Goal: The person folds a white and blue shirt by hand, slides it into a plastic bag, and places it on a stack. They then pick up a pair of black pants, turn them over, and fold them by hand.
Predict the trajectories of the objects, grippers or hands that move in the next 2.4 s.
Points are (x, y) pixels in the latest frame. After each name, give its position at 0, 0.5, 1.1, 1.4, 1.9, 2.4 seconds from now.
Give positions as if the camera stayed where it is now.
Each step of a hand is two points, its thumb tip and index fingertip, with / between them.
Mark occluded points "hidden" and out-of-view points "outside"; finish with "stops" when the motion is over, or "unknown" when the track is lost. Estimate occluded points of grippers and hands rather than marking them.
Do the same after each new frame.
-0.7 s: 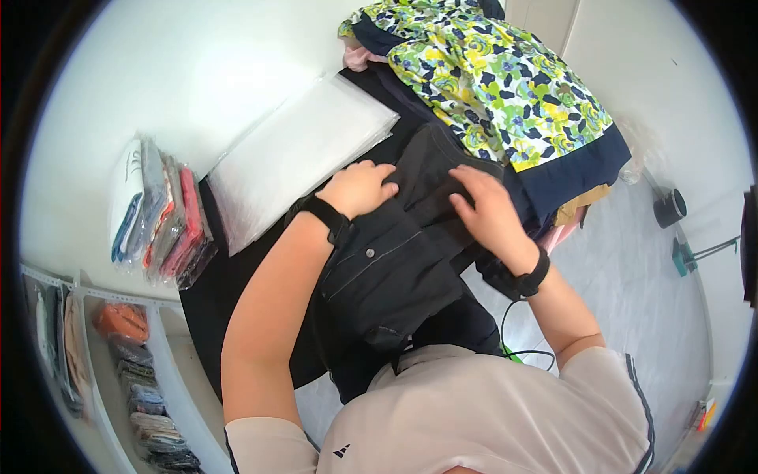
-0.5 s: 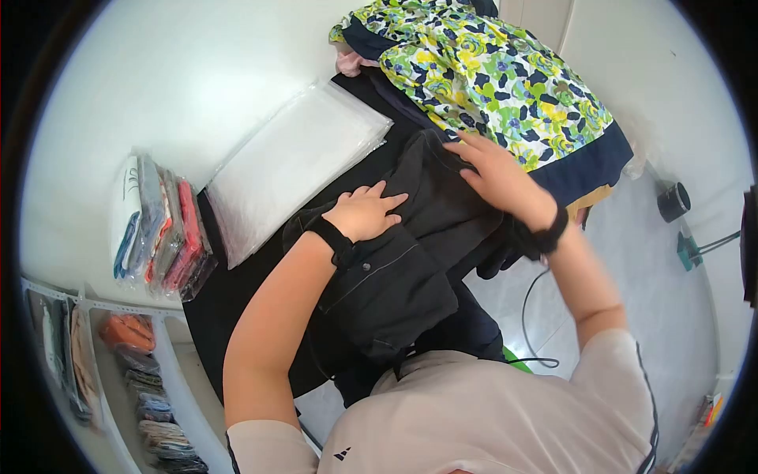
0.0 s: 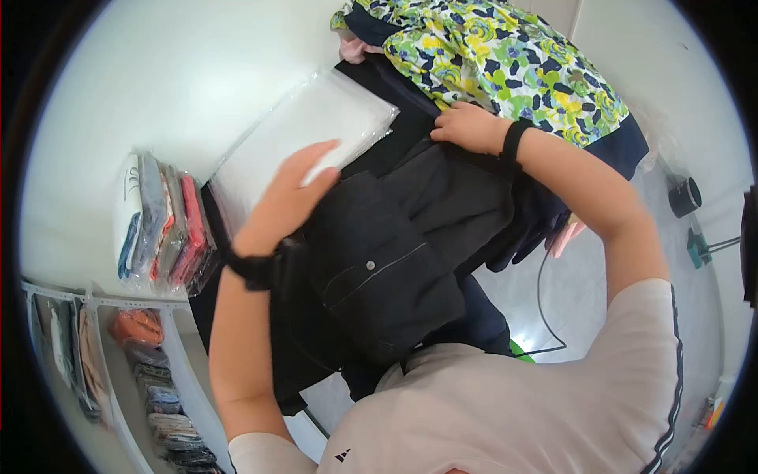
black pants with white stitching: (405, 239) (398, 248) (437, 226) (440, 222) (432, 215) (429, 220)
left hand: (338, 181)/(339, 151) (330, 292)/(329, 286) (445, 265)/(437, 213) (474, 271)/(457, 213) (475, 266)/(466, 220) (429, 211)/(424, 176)
right hand: (453, 136)/(441, 137) (398, 262)/(383, 224) (452, 235)/(422, 211) (468, 238)/(445, 216) (511, 220)/(506, 186) (471, 243)/(465, 215)

